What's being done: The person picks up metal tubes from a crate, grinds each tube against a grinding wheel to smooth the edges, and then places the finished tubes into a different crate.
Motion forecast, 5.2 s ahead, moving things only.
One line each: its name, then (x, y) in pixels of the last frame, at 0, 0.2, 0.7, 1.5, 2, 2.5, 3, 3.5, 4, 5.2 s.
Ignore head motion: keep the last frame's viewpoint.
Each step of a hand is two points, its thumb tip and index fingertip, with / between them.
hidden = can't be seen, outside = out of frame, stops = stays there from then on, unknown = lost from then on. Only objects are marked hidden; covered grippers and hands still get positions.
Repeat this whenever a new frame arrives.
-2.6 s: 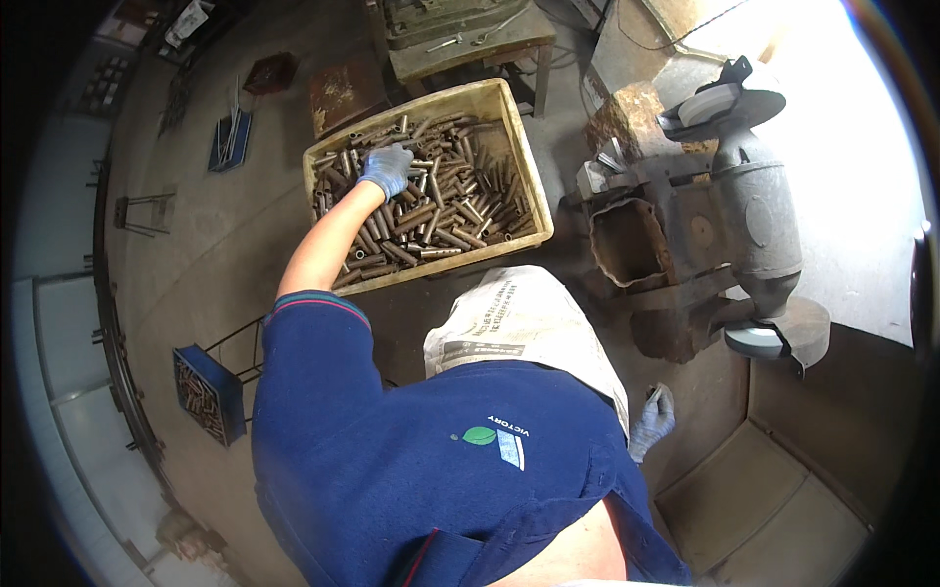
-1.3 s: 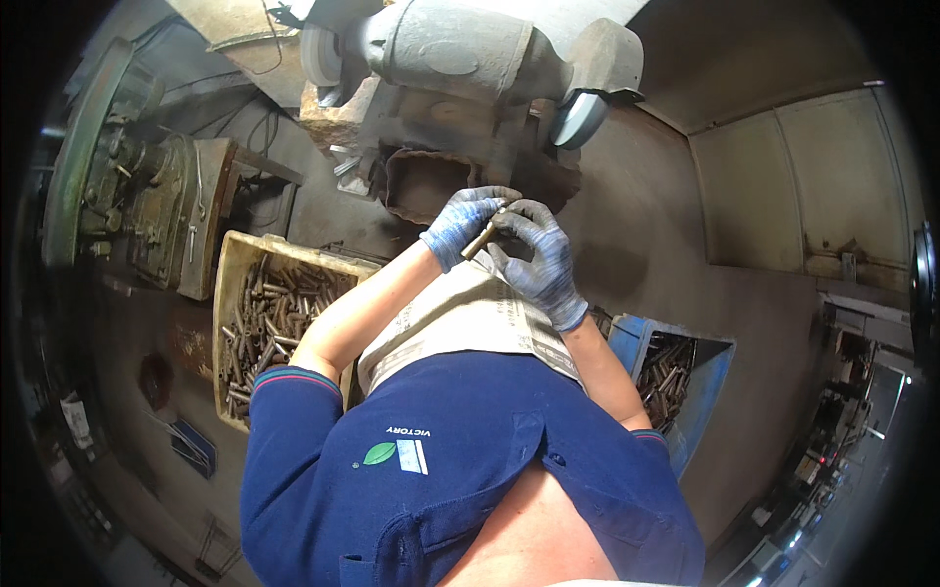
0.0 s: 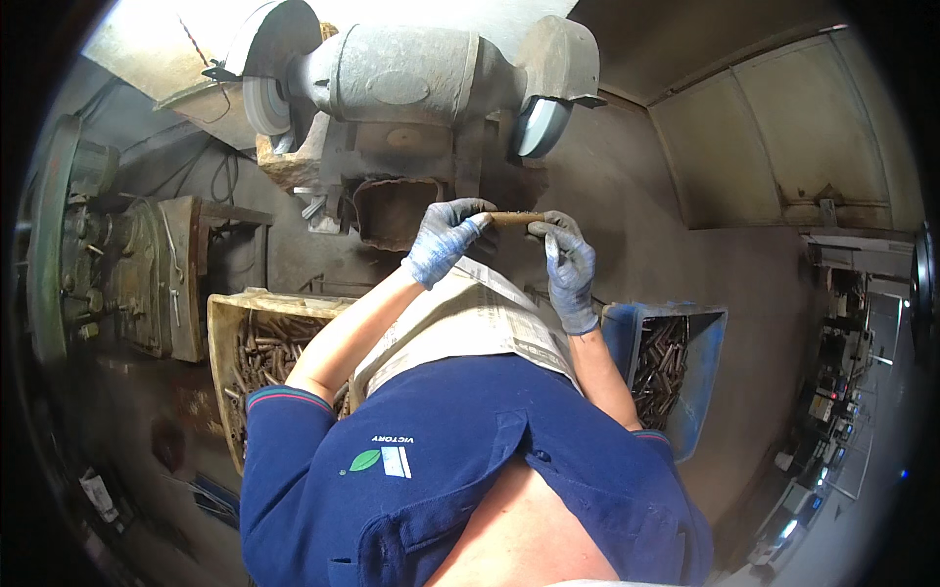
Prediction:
short rusty metal tube: (513, 217) (517, 201) (525, 179) (514, 167) (520, 167) (506, 162) (497, 176) (517, 187) (533, 168) (522, 178)
left hand: (488, 216)/(494, 208) (494, 199)/(499, 191) (500, 180)/(499, 175) (497, 164)/(499, 162) (499, 161)/(501, 162) (485, 157)/(487, 155) (465, 182)/(468, 175) (480, 188)/(486, 183) (507, 161)/(511, 161) (493, 168)/(493, 171)
right hand: (548, 234)/(535, 225) (550, 219)/(542, 210) (558, 200)/(547, 192) (544, 181)/(535, 178) (546, 178)/(537, 185) (533, 176)/(521, 179) (524, 210)/(522, 189) (543, 233)/(543, 205) (556, 189)/(549, 180) (538, 228)/(545, 200)

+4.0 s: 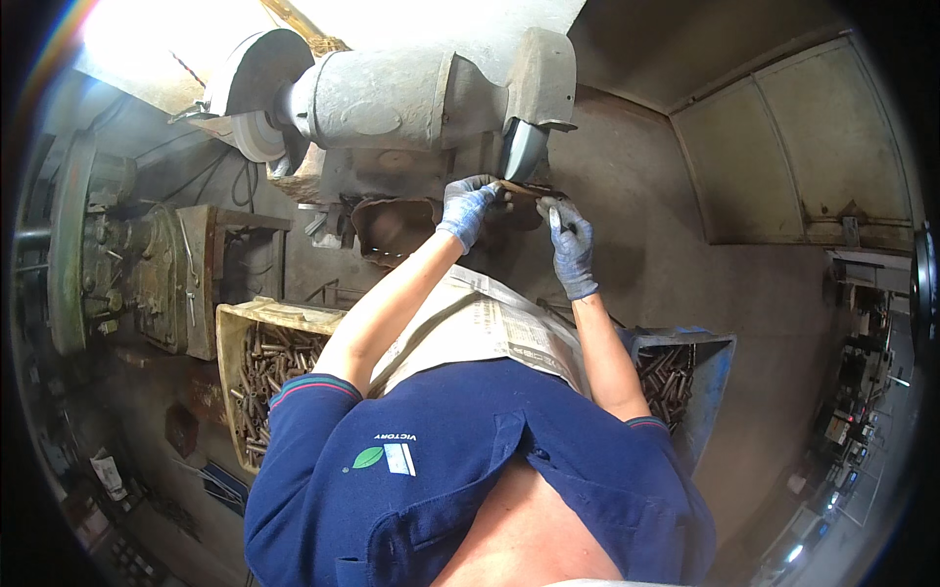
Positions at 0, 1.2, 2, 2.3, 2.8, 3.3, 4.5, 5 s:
short rusty metal tube: (526, 191) (504, 206) (516, 192) (523, 190) (511, 189) (494, 183) (639, 323) hidden
left hand: (498, 184)/(502, 183) (476, 194)/(477, 198) (491, 190)/(496, 191) (499, 183)/(502, 185) (488, 181)/(492, 184) (471, 178)/(476, 178) (471, 242)/(477, 238) (342, 276)/(345, 271)
right hand: (550, 212)/(543, 203) (519, 258)/(527, 229) (546, 216)/(540, 203) (548, 208)/(542, 200) (535, 206)/(528, 200) (521, 201)/(514, 194) (619, 366)/(644, 350) (633, 330)/(632, 324)

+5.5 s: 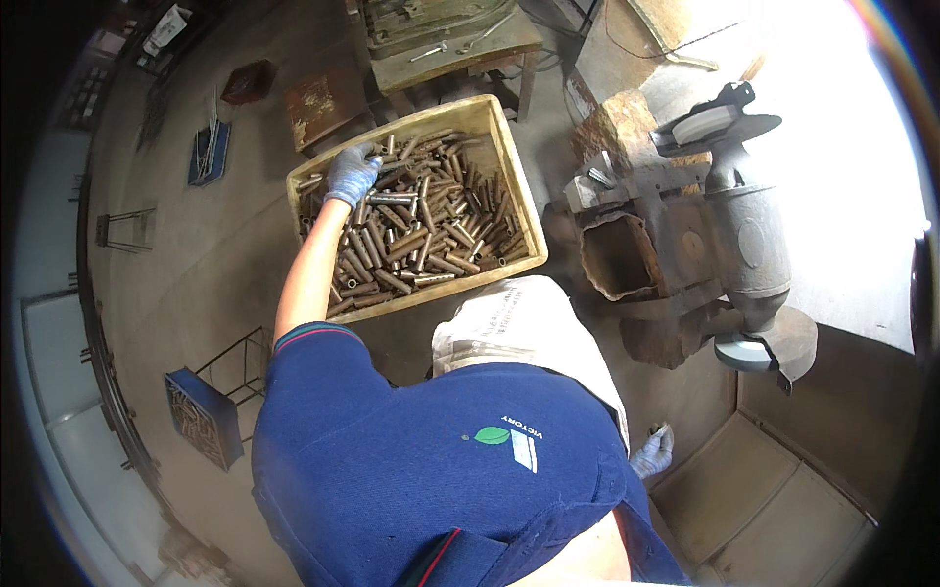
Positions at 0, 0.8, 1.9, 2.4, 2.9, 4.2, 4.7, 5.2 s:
short rusty metal tube: hidden hidden (680, 363) (704, 364) (703, 356) (701, 330) (703, 347) (702, 353)
left hand: (381, 160)/(379, 149) (393, 164)/(381, 161) (675, 342)/(672, 341) (698, 343)/(700, 342) (701, 341)/(700, 343) (701, 312)/(700, 315) (699, 324)/(701, 324) (702, 332)/(701, 336)
right hand: (661, 428)/(662, 424) (651, 424)/(650, 419) (675, 387)/(679, 386) (693, 391)/(700, 386) (694, 381)/(698, 375) (697, 357)/(693, 347) (689, 375)/(698, 367) (698, 377)/(696, 368)

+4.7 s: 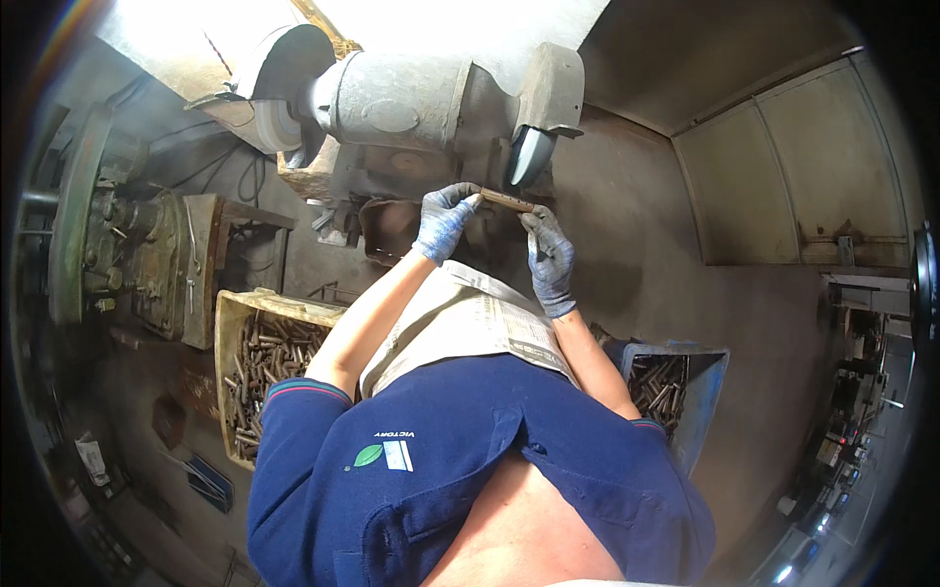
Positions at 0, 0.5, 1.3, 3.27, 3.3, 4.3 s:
short rusty metal tube: (507, 201) (527, 195) (486, 199) (525, 196) (527, 196) (529, 227)
left hand: (478, 196)/(481, 192) (503, 187)/(508, 188) (459, 195)/(462, 193) (501, 186)/(503, 188) (502, 186)/(505, 188) (492, 221)/(497, 212)
right hand: (530, 231)/(526, 216) (551, 211)/(542, 207) (510, 233)/(509, 215) (548, 210)/(538, 208) (550, 211)/(540, 208) (538, 275)/(549, 250)

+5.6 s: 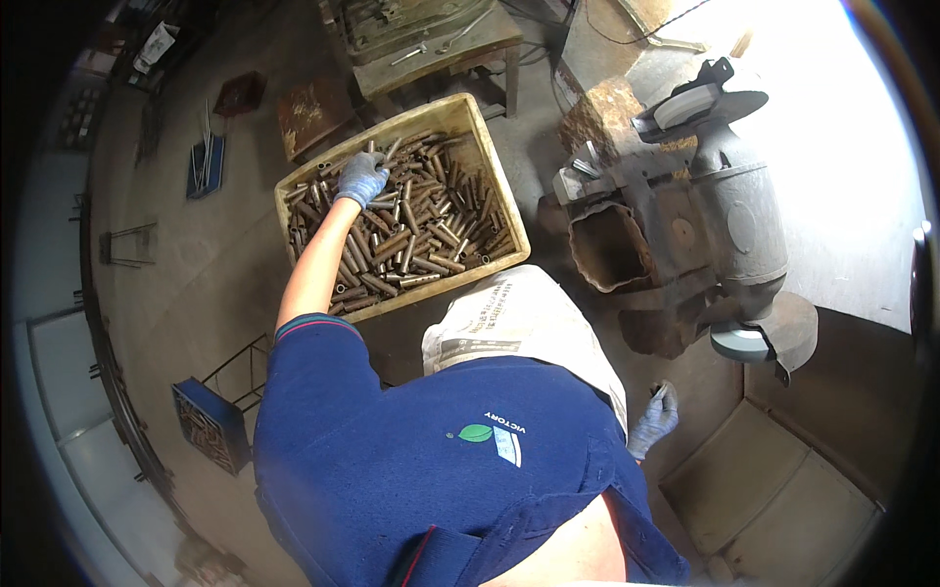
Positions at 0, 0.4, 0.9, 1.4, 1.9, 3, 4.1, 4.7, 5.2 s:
short rusty metal tube: hidden hidden hidden (611, 253) (672, 327) (701, 350) (695, 347) (694, 315) (703, 349)
left hand: (386, 170)/(383, 158) (391, 188)/(399, 178) (394, 176)/(393, 168) (592, 250)/(604, 235) (664, 305)/(665, 312) (697, 331)/(698, 332) (696, 329)/(696, 332) (689, 296)/(690, 298) (689, 324)/(694, 321)
right hand: (661, 390)/(663, 383) (656, 384)/(658, 377) (645, 384)/(648, 376) (631, 341)/(646, 324) (651, 357)/(674, 350) (687, 377)/(695, 368) (692, 368)/(691, 360) (687, 343)/(691, 335) (674, 383)/(701, 377)

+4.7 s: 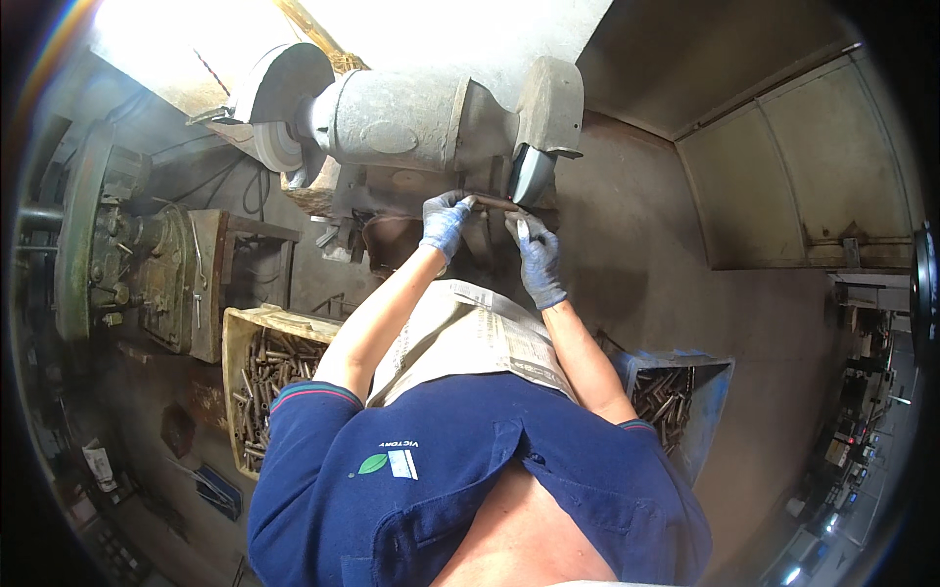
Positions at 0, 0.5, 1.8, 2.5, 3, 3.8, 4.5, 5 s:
short rusty metal tube: (495, 203) (504, 232) (522, 212) (519, 212) (489, 202) (660, 363) hidden hidden
left hand: (474, 199)/(478, 198) (471, 235)/(475, 225) (500, 205)/(503, 206) (502, 204)/(502, 208) (467, 201)/(471, 199) (455, 249)/(461, 244) (271, 370)/(270, 364) (265, 378)/(260, 379)
right hand: (517, 225)/(513, 216) (516, 286)/(527, 251) (545, 232)/(540, 222) (546, 229)/(538, 224) (514, 229)/(507, 220) (640, 384)/(653, 372) (583, 279)/(584, 271) (554, 292)/(552, 283)

